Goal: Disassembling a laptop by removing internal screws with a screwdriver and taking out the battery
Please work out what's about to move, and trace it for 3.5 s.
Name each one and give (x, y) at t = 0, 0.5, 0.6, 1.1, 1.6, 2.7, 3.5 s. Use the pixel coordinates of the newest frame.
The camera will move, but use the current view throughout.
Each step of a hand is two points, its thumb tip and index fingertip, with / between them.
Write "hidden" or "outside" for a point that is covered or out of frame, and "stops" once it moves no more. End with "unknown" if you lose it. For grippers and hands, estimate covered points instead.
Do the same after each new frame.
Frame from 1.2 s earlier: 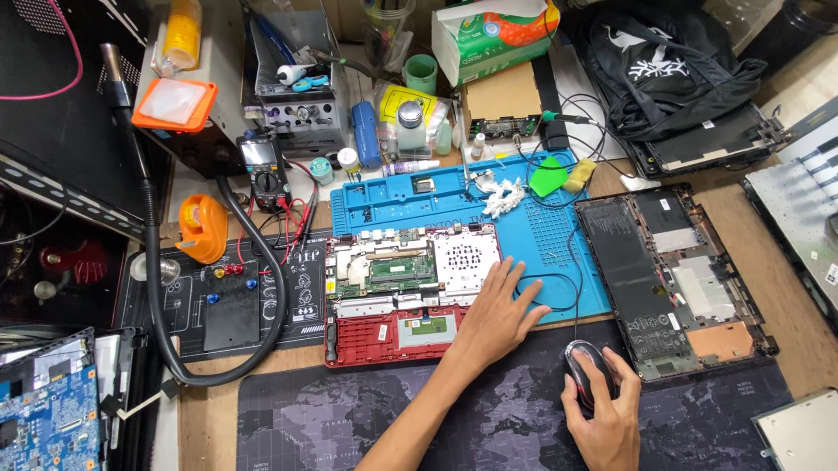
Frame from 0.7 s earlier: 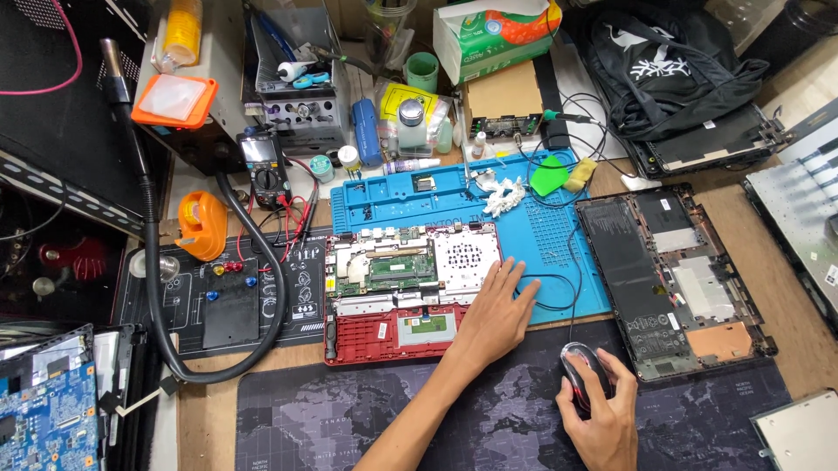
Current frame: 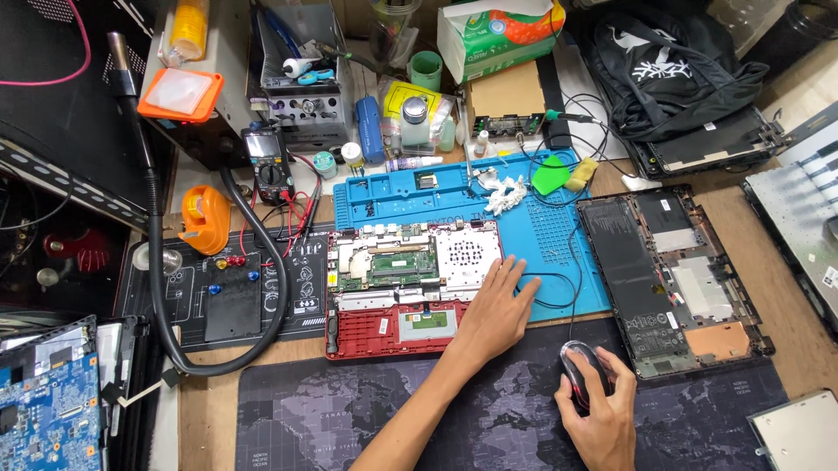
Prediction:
left hand: (532, 302)/(537, 280) (532, 302)/(537, 278) (531, 301)/(537, 279) (530, 301)/(537, 279) (529, 294)/(538, 279) (334, 270)/(339, 271) (327, 249)/(334, 235)
right hand: (566, 381)/(569, 354) (575, 382)/(575, 353) (575, 382)/(576, 353) (570, 381)/(573, 353) (565, 382)/(568, 353) (462, 336)/(480, 300) (464, 328)/(482, 296)

